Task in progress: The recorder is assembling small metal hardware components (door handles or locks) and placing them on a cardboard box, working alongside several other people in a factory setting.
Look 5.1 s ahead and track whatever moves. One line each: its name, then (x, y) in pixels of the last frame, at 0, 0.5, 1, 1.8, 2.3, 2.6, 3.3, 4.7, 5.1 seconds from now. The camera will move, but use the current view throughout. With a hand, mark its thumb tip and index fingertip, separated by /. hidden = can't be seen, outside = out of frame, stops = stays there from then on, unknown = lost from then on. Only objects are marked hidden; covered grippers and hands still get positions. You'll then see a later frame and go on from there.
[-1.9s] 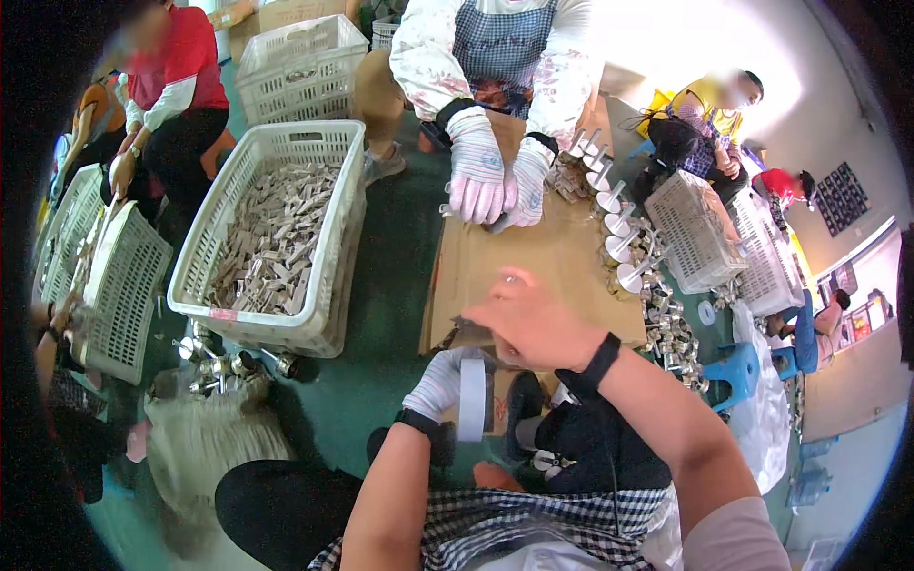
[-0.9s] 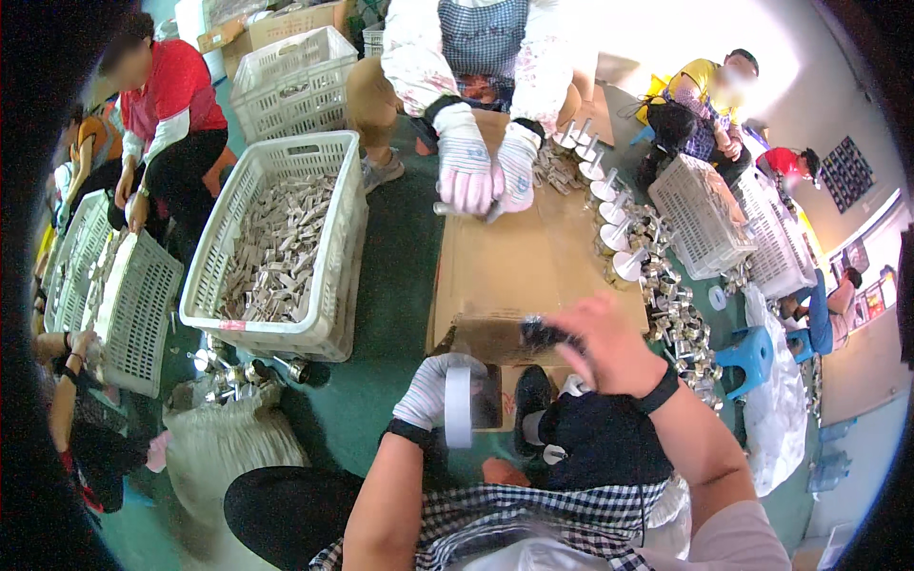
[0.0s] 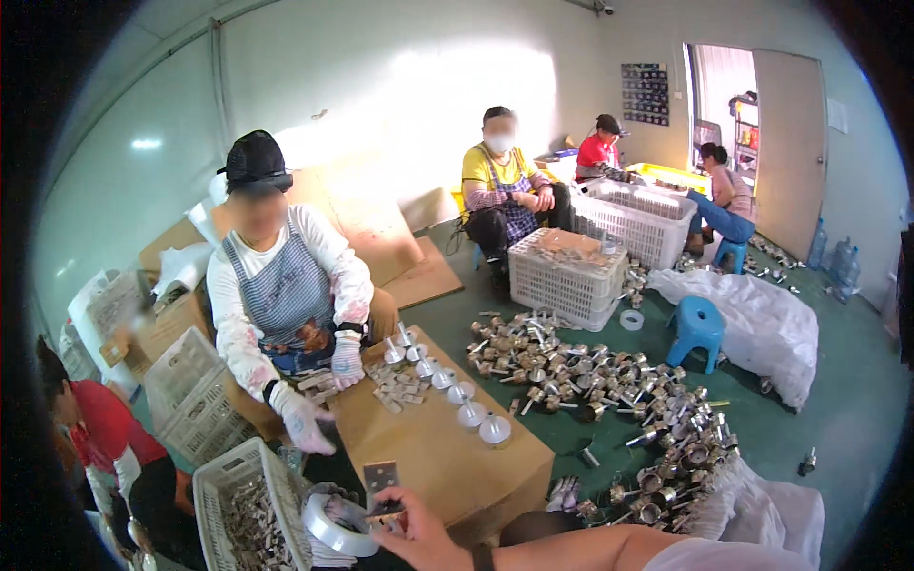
white tape roll: (340, 524) (336, 496) (355, 491) (363, 489) (360, 487) (361, 483) (351, 480) (342, 483) (368, 483)
serrated metal tape cutter: (383, 494) (346, 536) (347, 560) (357, 561) (357, 569) outside (374, 544) (370, 485) (387, 466)
left hand: (334, 507)/(336, 503) (325, 478)/(343, 480) (350, 558)/(367, 558) (364, 567)/(380, 566) (348, 491)/(363, 487) (334, 464)/(346, 457) (332, 464)/(344, 458) (329, 462)/(343, 456) (350, 458)/(360, 453)
right hand: (371, 548)/(375, 518) (356, 570)/(344, 540) outside/(340, 564) outside/(349, 564) outside outside outside/(371, 550) (362, 526)/(363, 498) (375, 500)/(383, 474)

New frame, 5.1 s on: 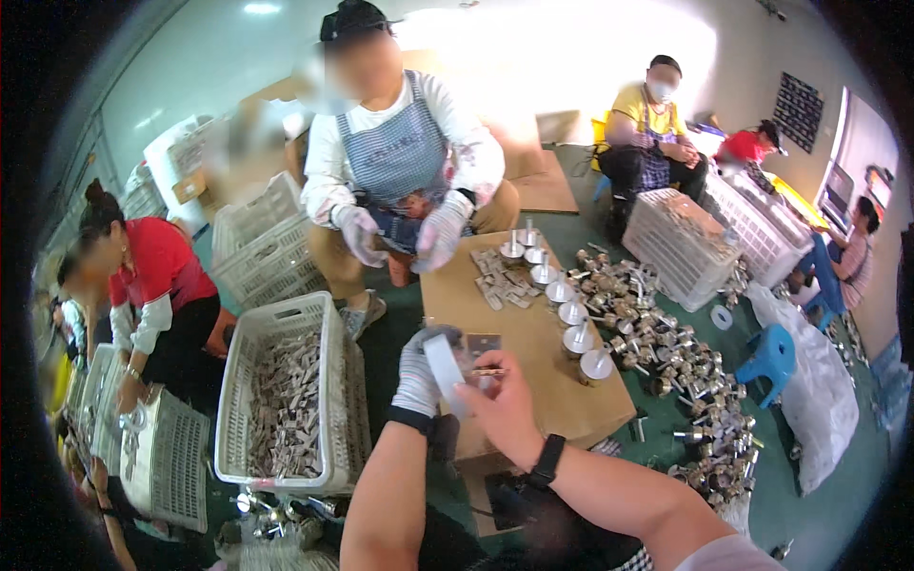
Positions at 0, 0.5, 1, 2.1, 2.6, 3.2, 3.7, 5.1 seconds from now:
white tape roll: (446, 374) (459, 372) (445, 375) (427, 462) (439, 475) (461, 506) (482, 497) (451, 497)
serrated metal tape cutter: (486, 363) (489, 365) (473, 379) (474, 480) (478, 488) (495, 512) (509, 500) (509, 460)
left hand: (430, 341)/(443, 339) (446, 333)/(459, 333) (433, 334)/(445, 334) (439, 464)/(436, 467) (433, 477)/(442, 475) (431, 459)/(461, 468) (458, 462)/(478, 457) (452, 465)/(470, 470)
right hand: (455, 396)/(473, 370) (465, 388)/(488, 360) (451, 392)/(474, 370) (432, 530)/(457, 513) (439, 538)/(459, 523) (471, 537)/(493, 524) (487, 523)/(507, 513) (503, 499)/(509, 474)

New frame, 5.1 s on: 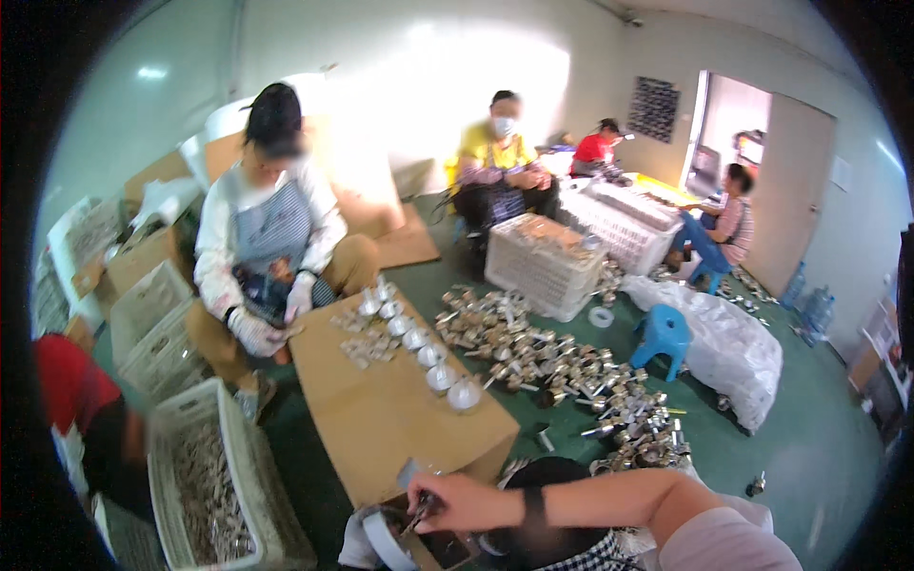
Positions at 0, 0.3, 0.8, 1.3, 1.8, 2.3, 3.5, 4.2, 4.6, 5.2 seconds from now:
white tape roll: (388, 542) (394, 548) (404, 540) (423, 527) (427, 525) (427, 524) (416, 535) (411, 540) (423, 528) (421, 526)
serrated metal tape cutter: (417, 492) (417, 468) (419, 487) (420, 449) (428, 445) (428, 448) (421, 449) (412, 461) (425, 460) (427, 460)
left hand: (379, 513)/(397, 514) (393, 525)/(397, 520) (393, 511)/(407, 512) (418, 501)/(423, 498) (420, 499)/(425, 496) (420, 499)/(424, 496) (412, 513)/(417, 506) (414, 526)/(412, 514) (425, 508)/(424, 499) (419, 502)/(424, 498)
right hand: (423, 528)/(421, 505) (434, 488)/(426, 474) (435, 504)/(429, 484) (432, 457)/(433, 436) (437, 459)/(438, 443) (440, 462)/(438, 440) (434, 477)/(434, 456) (421, 477)/(416, 468) (444, 478)/(435, 470) (439, 475)/(434, 459)

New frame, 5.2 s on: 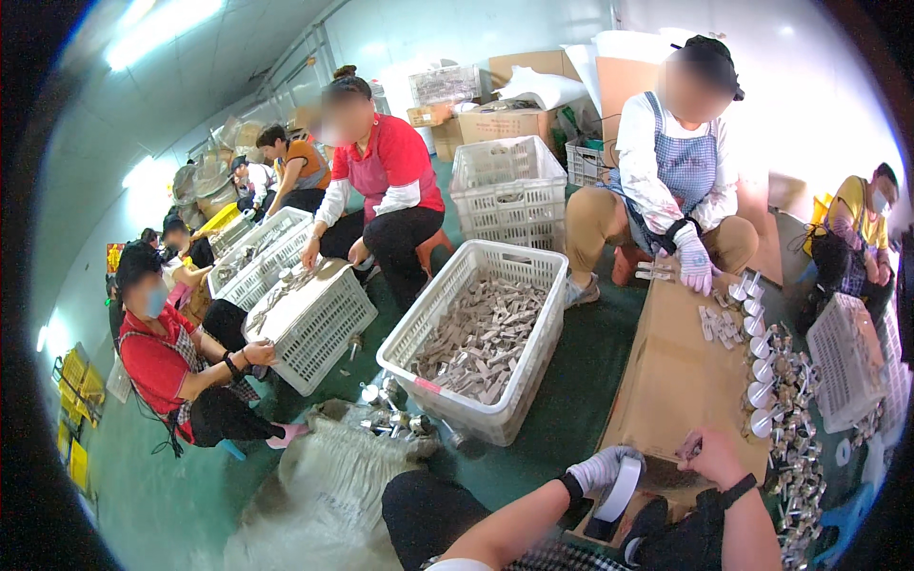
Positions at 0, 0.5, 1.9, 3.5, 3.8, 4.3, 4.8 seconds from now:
left hand: (638, 470)/(644, 470) (638, 477)/(644, 474) (627, 480)/(632, 475) (625, 478)/(629, 478) (623, 482)/(630, 476) (638, 476)/(646, 468) (642, 480)/(654, 470)
right hand: (685, 463)/(695, 449) (674, 468)/(692, 450) (678, 459)/(691, 445) (704, 440)/(720, 425) (700, 442)/(716, 423) (698, 451)/(719, 430) (702, 452)/(724, 432)

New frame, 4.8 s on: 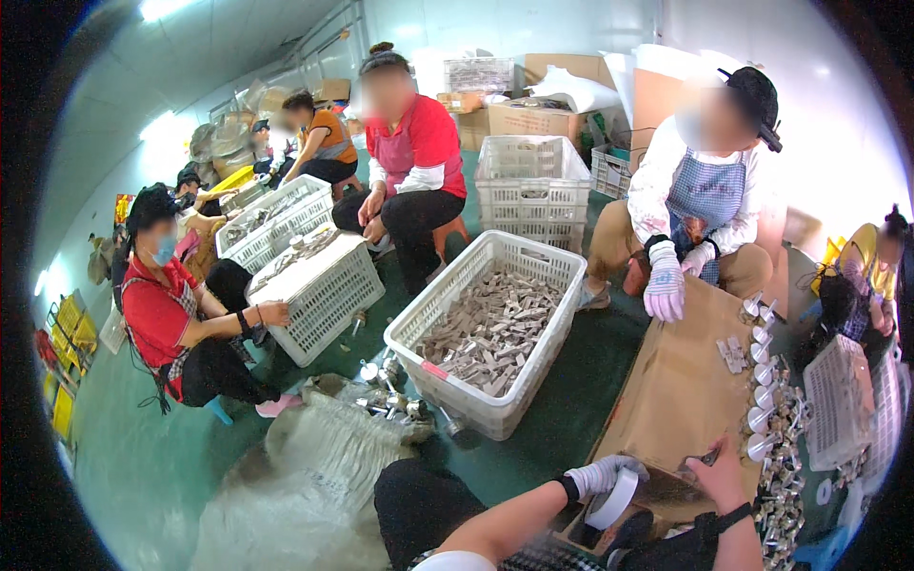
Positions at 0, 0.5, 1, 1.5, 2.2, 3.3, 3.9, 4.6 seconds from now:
left hand: (632, 490)/(645, 481) (622, 497)/(652, 458) (624, 490)/(634, 486) stops

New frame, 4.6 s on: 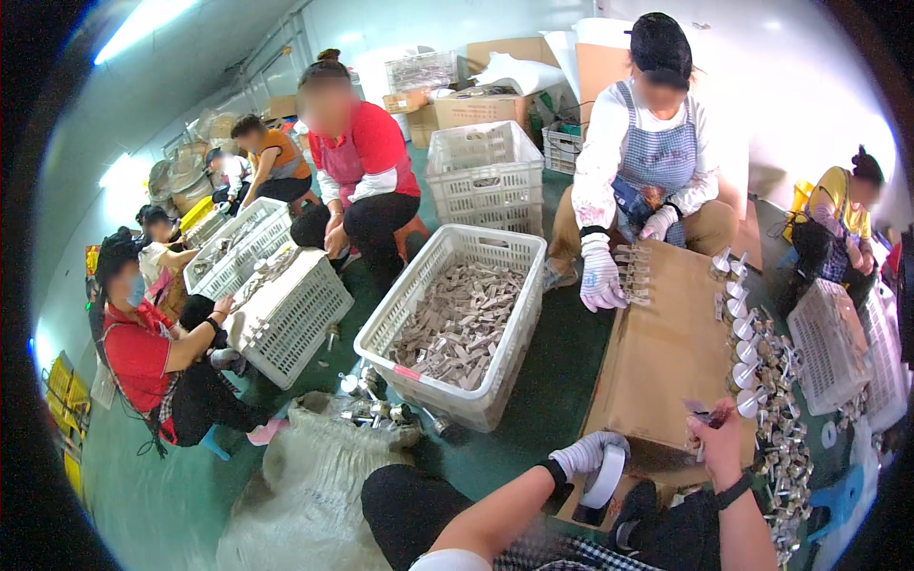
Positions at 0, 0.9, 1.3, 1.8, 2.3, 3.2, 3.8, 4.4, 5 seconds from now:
white tape roll: (604, 475) (591, 459) (589, 458) (588, 460) (589, 461) (580, 472) (593, 473) stops
serrated metal tape cutter: (706, 414) (624, 463) (611, 468) (611, 469) (611, 470) (610, 485) (607, 492) stops
left hand: (622, 452)/(627, 455) (603, 440)/(613, 449) stops
right hand: (695, 427)/(715, 420) (590, 488)/(613, 474) (581, 493)/(604, 477) (579, 496)/(602, 478) (579, 496)/(601, 480) (585, 498)/(606, 489) (585, 509)/(609, 488) (584, 504)/(606, 495) (581, 506)/(600, 497)

